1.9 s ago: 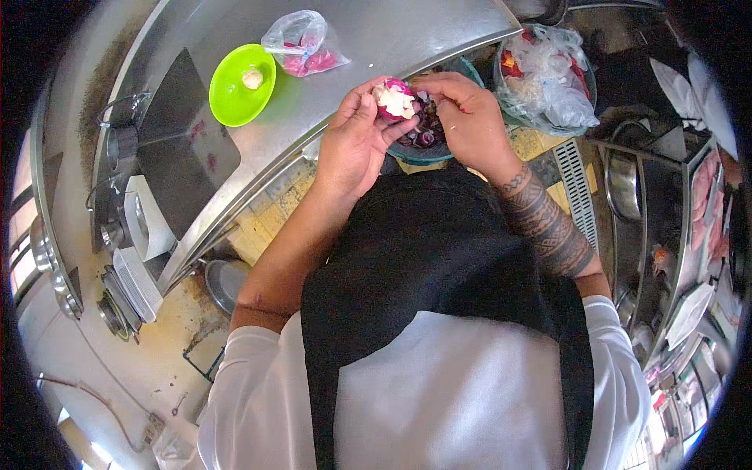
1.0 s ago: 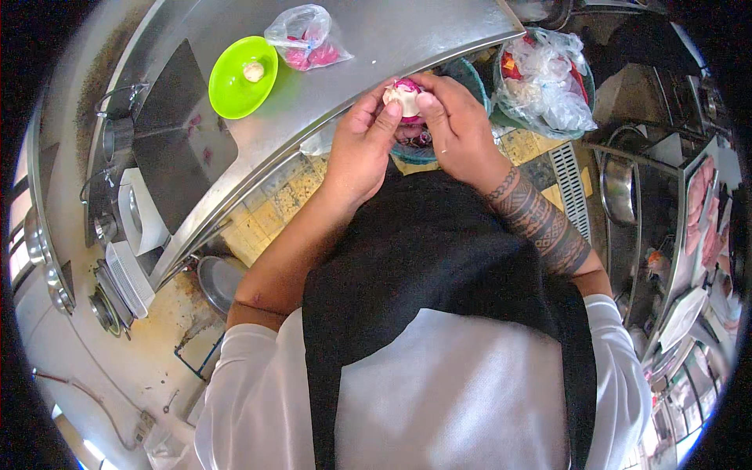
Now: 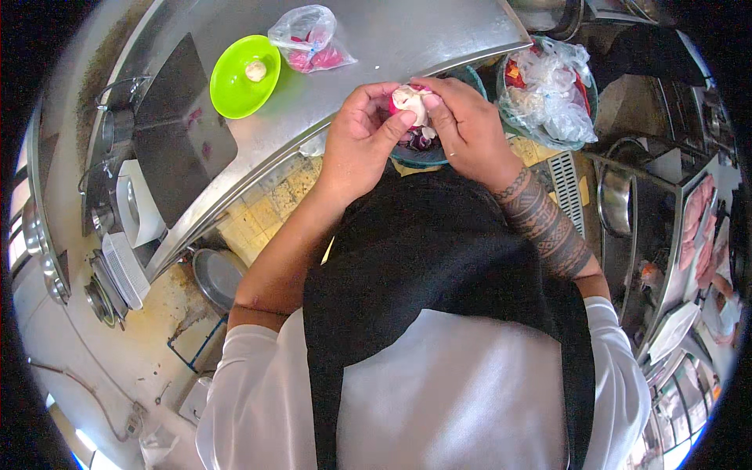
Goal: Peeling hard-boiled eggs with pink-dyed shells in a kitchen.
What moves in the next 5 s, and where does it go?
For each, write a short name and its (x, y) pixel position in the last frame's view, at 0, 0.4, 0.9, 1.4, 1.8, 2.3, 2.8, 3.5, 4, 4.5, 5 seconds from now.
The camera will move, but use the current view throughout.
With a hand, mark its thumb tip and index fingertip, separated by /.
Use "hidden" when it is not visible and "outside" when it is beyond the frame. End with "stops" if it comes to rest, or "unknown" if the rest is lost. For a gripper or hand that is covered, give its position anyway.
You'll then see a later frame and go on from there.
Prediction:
pink-dyed hard-boiled egg: (410, 105) (411, 97) (408, 104) (390, 97) (388, 99) (367, 86) (371, 104) (357, 115) (360, 111) (396, 118) (392, 112)
small pink eggshell piece: hidden hidden hidden hidden hidden hidden hidden hidden (419, 112) (431, 71) (442, 36)
left hand: (408, 112)/(400, 88) (401, 103)/(402, 79) (391, 105)/(404, 84) (379, 100)/(388, 76) (383, 98)/(391, 80) (356, 88)/(371, 76) (354, 91)/(371, 78) (327, 105)/(359, 95) (329, 99)/(360, 91) (374, 104)/(400, 99) (370, 100)/(385, 93)
right hand: (427, 100)/(420, 84) (436, 81)/(426, 80) (436, 80)/(427, 79) (440, 97)/(432, 80) (414, 118)/(407, 100) (433, 118)/(419, 107) (427, 98)/(419, 86) (378, 109)/(366, 94) (426, 96)/(400, 84) (462, 74)/(450, 58) (418, 123)/(419, 111)

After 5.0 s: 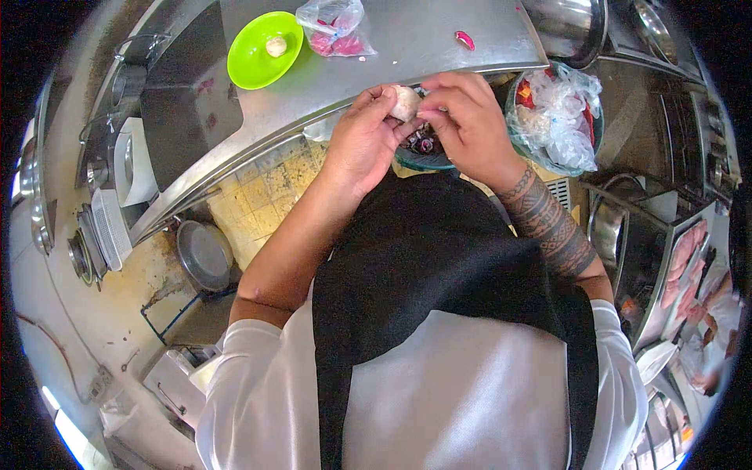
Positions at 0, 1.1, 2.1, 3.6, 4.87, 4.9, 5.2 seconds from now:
pink-dyed hard-boiled egg: (404, 103) (400, 110) (391, 132) (391, 132) (383, 118) (382, 117) (378, 127)
left hand: (385, 89)/(400, 85) (413, 125)/(410, 89) (391, 145)/(397, 90) (394, 150)/(403, 93) (382, 117)/(396, 86) (380, 115)/(395, 85) (364, 102)/(396, 93)
right hand: (428, 117)/(431, 106) (428, 93)/(418, 85) (404, 132)/(402, 112) (402, 123)/(399, 114) (411, 115)/(404, 110) (412, 114)/(405, 109) (409, 123)/(400, 117)

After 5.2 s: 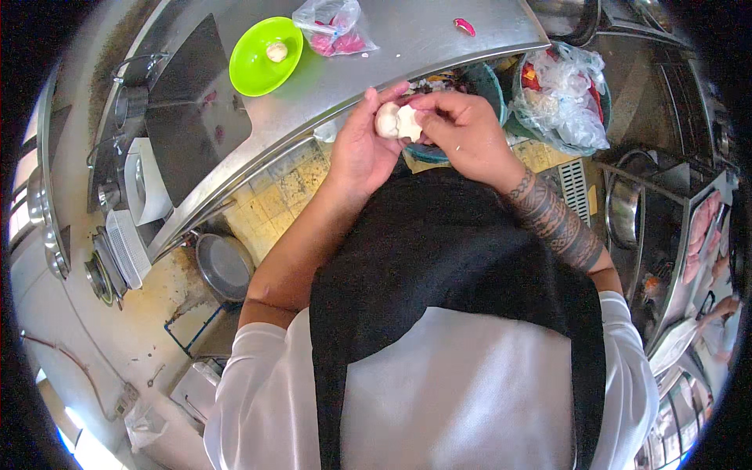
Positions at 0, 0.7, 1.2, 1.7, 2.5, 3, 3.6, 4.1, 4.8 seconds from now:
pink-dyed hard-boiled egg: (390, 120) (360, 130) (354, 132) (316, 108) (274, 70) stops
pink-dyed hard-boiled egg: hidden hidden hidden hidden hidden hidden (351, 42) (396, 52) (416, 92)
left hand: (373, 96)/(404, 84) (341, 110)/(396, 76) (337, 121)/(384, 69) (313, 88)/(331, 67) (254, 57)/(243, 48) (357, 27)/(352, 24) (337, 41)/(344, 30) (332, 74)/(339, 73) (428, 109)/(413, 75)
right hand: (421, 112)/(412, 107) (461, 88)/(464, 67) (435, 83)/(437, 77) (462, 53)/(460, 37) (455, 113)/(458, 92) (440, 116)/(439, 102) (370, 56)/(366, 20) (390, 57)/(393, 33) (433, 92)/(425, 72)

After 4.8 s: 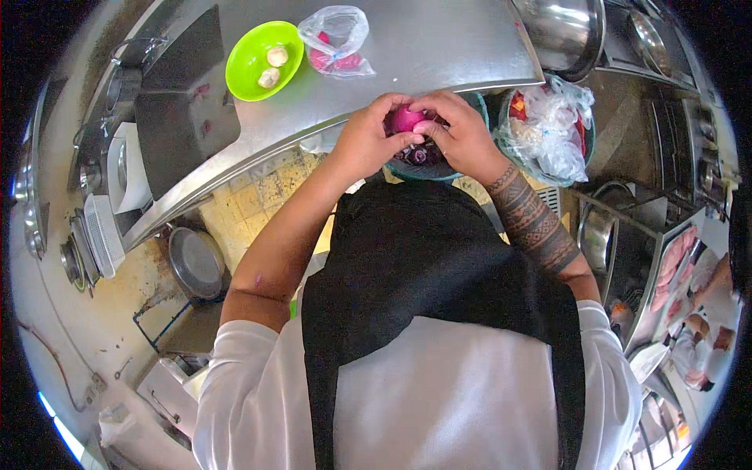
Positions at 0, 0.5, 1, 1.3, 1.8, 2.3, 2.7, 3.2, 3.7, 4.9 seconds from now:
pink-dyed hard-boiled egg: (408, 120) (423, 124) (434, 137) (428, 135) (408, 135) (388, 135) (392, 129) (397, 130) (407, 132) (408, 127)
left hand: (416, 137)/(406, 102) (429, 137)/(424, 104) (446, 145)/(439, 114) (424, 139)/(423, 113) (415, 141)/(411, 116) (379, 121)/(392, 119) (378, 118)/(390, 113) (376, 109)/(398, 116) (388, 104)/(409, 123) (378, 97)/(413, 123)
right hand: (424, 123)/(419, 102) (449, 125)/(448, 112) (453, 125)/(448, 117) (454, 122)/(450, 110) (428, 147)/(427, 132) (411, 156)/(422, 144) (397, 140)/(408, 117) (419, 126)/(414, 118) (420, 123)/(418, 118) (412, 134)/(416, 117)

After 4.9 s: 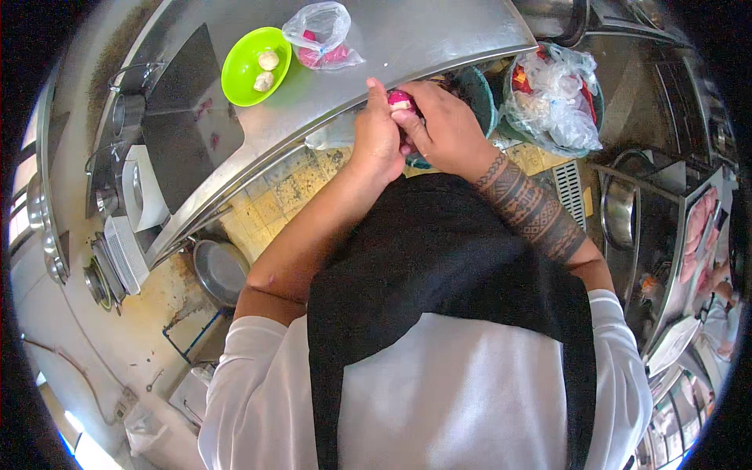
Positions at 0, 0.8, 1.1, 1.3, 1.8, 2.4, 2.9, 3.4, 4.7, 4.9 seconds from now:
pink-dyed hard-boiled egg: (399, 105) (404, 92) (406, 89) (401, 93) (397, 91) (405, 94) (412, 94) (414, 92) (401, 95) (403, 101)
left hand: (366, 80)/(406, 102) (374, 76)/(410, 80) (384, 78)/(411, 77) (382, 77)/(406, 77) (387, 81)/(399, 72) (420, 104)/(409, 75) (414, 108)/(411, 77) (421, 107)/(407, 77) (389, 88)/(400, 84) (388, 88)/(402, 86)
right hand: (402, 110)/(405, 93) (438, 94)/(433, 76) (423, 108)/(417, 88) (417, 114)/(413, 99) (427, 102)/(429, 91) (424, 97)/(425, 82) (435, 80)/(431, 74) (438, 80)/(430, 82) (414, 94)/(407, 79) (414, 95)/(406, 79)

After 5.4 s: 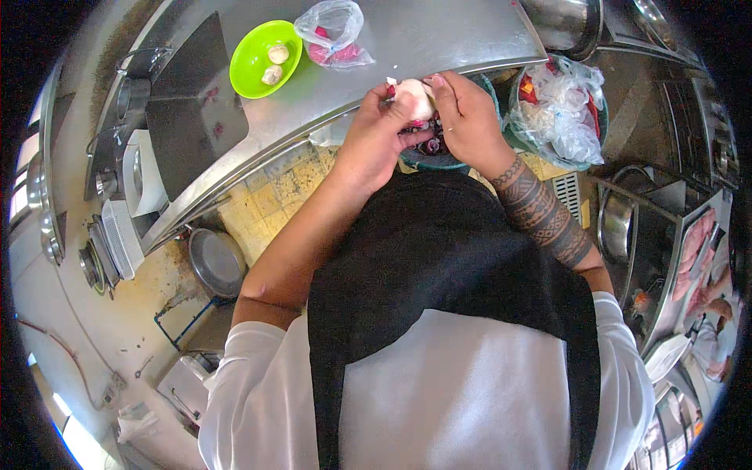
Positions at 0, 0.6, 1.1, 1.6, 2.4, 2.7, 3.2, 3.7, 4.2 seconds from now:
pink-dyed hard-boiled egg: (412, 101) (403, 116) (393, 118) (338, 104) (256, 66) stops
pink-dyed hard-boiled egg: hidden hidden hidden hidden hidden hidden hidden (346, 84) (362, 81)
clear plastic bag of pink eggs: (333, 36) (333, 36) (333, 36) (333, 36) (338, 32) (349, 43) (330, 54) (343, 53) (326, 59)
large pink and white eggshell piece: hidden (431, 105) (473, 75) (466, 108) hidden hidden hidden hidden hidden
left hand: (401, 91)/(410, 86) (412, 119)/(410, 97) (383, 109)/(409, 98) (345, 92)/(351, 94) (342, 42)/(344, 37) (356, 58)/(354, 56) (352, 74)/(348, 65) (352, 85)/(342, 70) (343, 83)/(356, 75)
right hand: (436, 81)/(429, 86) (439, 85)/(418, 94) (492, 57)/(467, 53) (449, 104)/(463, 100) (425, 139)/(423, 117) (431, 136)/(430, 118) (354, 55)/(369, 53) (367, 43)/(366, 47) (374, 85)/(374, 58)

